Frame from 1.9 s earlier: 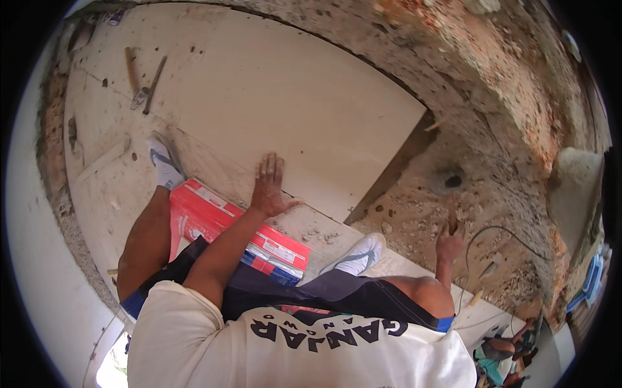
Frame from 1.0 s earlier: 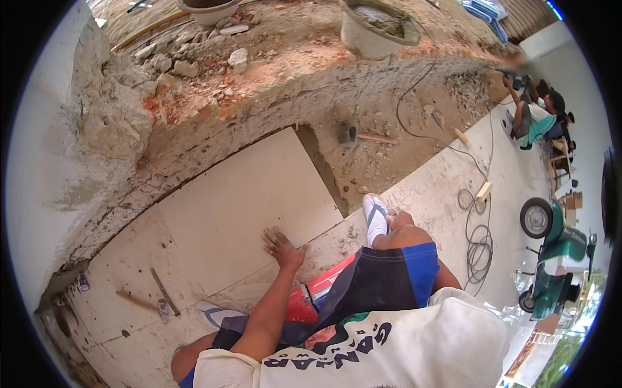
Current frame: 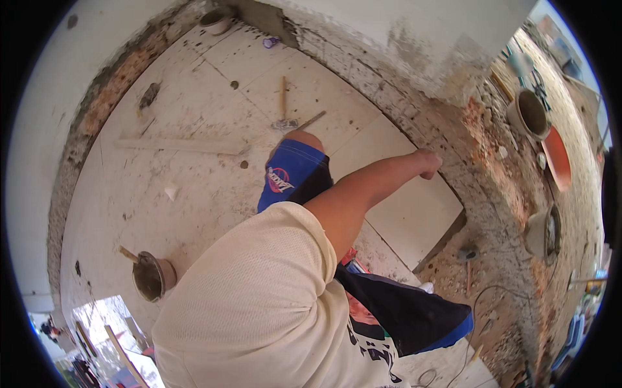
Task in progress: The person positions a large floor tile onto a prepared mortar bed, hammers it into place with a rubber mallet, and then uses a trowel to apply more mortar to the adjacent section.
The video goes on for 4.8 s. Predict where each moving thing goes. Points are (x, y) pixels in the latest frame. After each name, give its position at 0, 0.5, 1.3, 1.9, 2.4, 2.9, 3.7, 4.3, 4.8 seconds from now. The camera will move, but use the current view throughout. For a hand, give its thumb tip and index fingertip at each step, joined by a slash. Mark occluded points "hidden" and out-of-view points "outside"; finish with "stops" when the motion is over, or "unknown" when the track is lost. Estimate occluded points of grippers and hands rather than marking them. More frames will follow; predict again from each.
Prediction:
wooden-handled trowel: (136, 260) (136, 260) (132, 267) (110, 237) (337, 87) (447, 224) (416, 269) (416, 268) (424, 272)
left hand: (425, 173)/(429, 169) (298, 70)/(284, 57) (128, 253)/(124, 258) (93, 216)/(84, 217) (263, 68)/(263, 47) (420, 249)/(433, 254) (370, 237)/(366, 237) (369, 234)/(369, 223) (369, 221)/(383, 213)
right hand: (417, 308)/(418, 310) (449, 259)/(453, 260) (489, 218)/(492, 218) (455, 183)/(455, 188) (389, 174)/(372, 174) (441, 233)/(434, 225) (409, 268)/(412, 270) (409, 267)/(407, 270) (419, 272)/(420, 274)

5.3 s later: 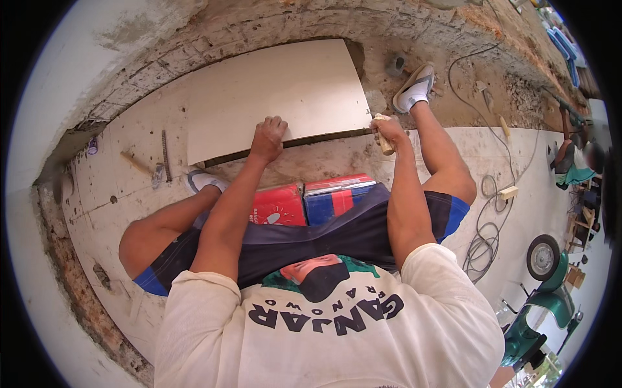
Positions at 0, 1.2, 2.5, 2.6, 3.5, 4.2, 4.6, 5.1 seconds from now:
wooden-handled trowel: (375, 117) (366, 75) (281, 78) (282, 77) (275, 83) (244, 92) (265, 97) (403, 39)
large cream floor tile: (275, 95) (271, 22) (256, 24) (256, 24) (261, 28) (267, 18) (261, 16) (266, 14)
left hand: (278, 138)/(285, 126) (248, 3)/outside outside outside outside outside outside outside
right hand: (373, 125)/(374, 126) (357, 82)/(364, 83) (284, 95)/(296, 90) (289, 94)/(301, 89) (266, 95)/(270, 96) (237, 103)/(241, 103) (263, 106)/(265, 105) (406, 54)/(398, 51)

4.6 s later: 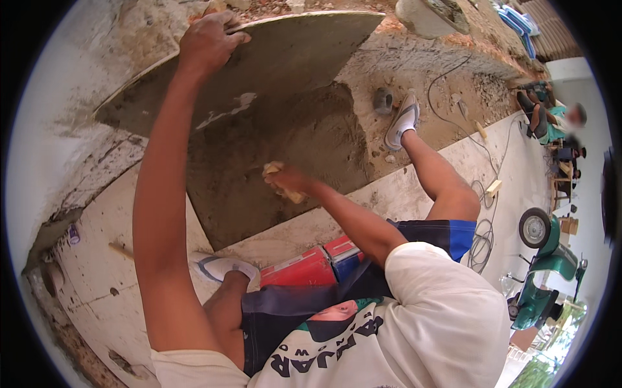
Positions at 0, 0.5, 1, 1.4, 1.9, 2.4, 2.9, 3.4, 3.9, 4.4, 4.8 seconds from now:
wooden-handled trowel: (267, 167) (424, 100) (487, 7) (337, 152) (272, 141) (378, 117) (407, 37) (409, 36) (398, 36) (167, 125) (128, 173)
large cream floor tile: (248, 70) (253, 68) (246, 74) (250, 78) (236, 83) (236, 86) (244, 86) (223, 90) (161, 162) (137, 222) (131, 258)
left hand: (250, 36)/(235, 26) (252, 34)/(238, 23) (252, 33)/(237, 27) (247, 36)/(236, 32) (234, 33)/(219, 31) (241, 53)/(222, 49) (187, 72)/(162, 59) (96, 132)/(104, 118) (52, 221)/(51, 205) (78, 333)/(77, 328) (105, 360)/(107, 358)
right hand: (269, 178)/(268, 176) (429, 120)/(417, 113) (466, 16)/(478, 21) (339, 170)/(341, 164) (271, 156)/(278, 153) (358, 123)/(365, 122) (389, 41)/(391, 39) (389, 38)/(392, 34) (374, 42)/(376, 43) (151, 164)/(176, 145) (120, 215)/(136, 195)

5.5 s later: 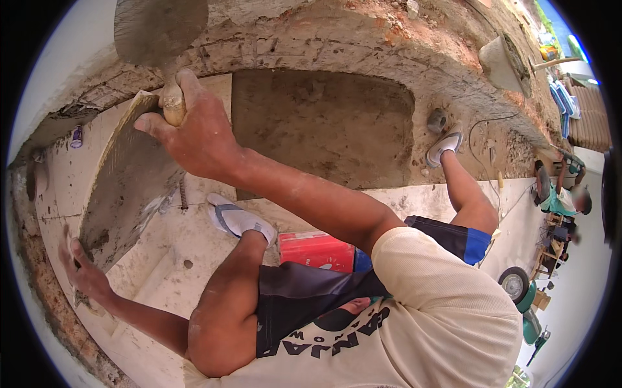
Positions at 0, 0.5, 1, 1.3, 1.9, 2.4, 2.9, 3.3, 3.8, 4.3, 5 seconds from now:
wooden-handled trowel: (168, 70) (294, 115) (295, 173) (279, 169) (301, 108) (258, 106) (329, 112) (303, 114) (277, 108) (269, 102) (426, 98)
large cream floor tile: (131, 184) (140, 174) (143, 166) (144, 170) (147, 175) (144, 170) (144, 169) (145, 167) (148, 168) (144, 174) (143, 177)
left hand: (66, 247)/(60, 241) (77, 240)/(73, 240) (75, 232)/(74, 234) (75, 230)/(73, 233) (78, 234)/(75, 238) (78, 234)/(75, 237) (78, 236)/(76, 238) (80, 239)/(77, 238) (81, 243)/(77, 242) (80, 237)/(76, 240) (80, 232)/(78, 229)
right hand: (142, 127)/(173, 101) (290, 130)/(301, 131) (305, 188)/(314, 182) (290, 182)/(298, 177) (304, 118)/(315, 117) (253, 124)/(264, 116) (317, 122)/(328, 122) (296, 125)/(304, 130) (272, 118)/(282, 119) (265, 113)/(274, 113) (436, 113)/(424, 109)

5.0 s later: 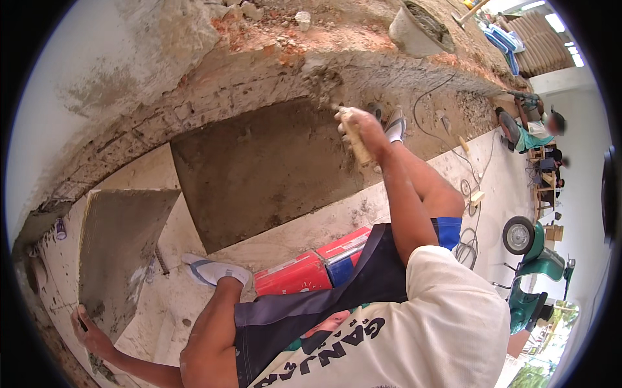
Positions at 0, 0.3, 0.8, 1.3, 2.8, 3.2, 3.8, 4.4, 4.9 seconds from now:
wooden-handled trowel: (336, 105) (453, 38) (376, 101) (324, 125) (248, 149) (255, 153) (239, 141) (233, 135) (225, 141)
left hand: (80, 306)/(78, 305) (75, 301)/(79, 307) (74, 308)/(72, 306) (78, 315)/(78, 314) (80, 312)/(80, 315) (84, 317)/(83, 319) (85, 319)/(83, 320) stops
right hand: (350, 114)/(340, 116) (449, 40)/(444, 42) (365, 111)/(374, 108) (318, 143)/(325, 140) (251, 168)/(256, 157) (270, 167)/(273, 158) (247, 145)/(254, 138) (243, 140)/(251, 132) (235, 141)/(242, 135)

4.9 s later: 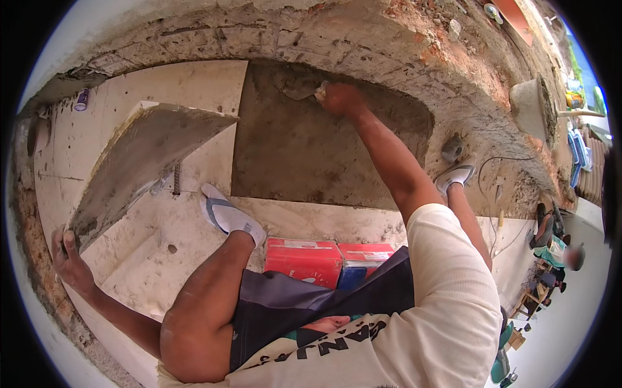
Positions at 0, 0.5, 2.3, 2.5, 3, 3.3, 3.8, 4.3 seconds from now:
wooden-handled trowel: (310, 91) (355, 99) (392, 129) (416, 148) (359, 127) (372, 144) (328, 138) (390, 119)
large cream floor tile: (141, 163) (142, 157) (139, 159) (139, 162) (144, 161) (149, 152) (146, 158) (144, 152)
right hand: (321, 98)/(330, 94) (367, 110)/(375, 106) (380, 136)/(383, 141) (408, 149)/(405, 153) (363, 137)/(365, 138) (361, 149)/(355, 151) (341, 157)/(348, 152) (393, 133)/(401, 130)

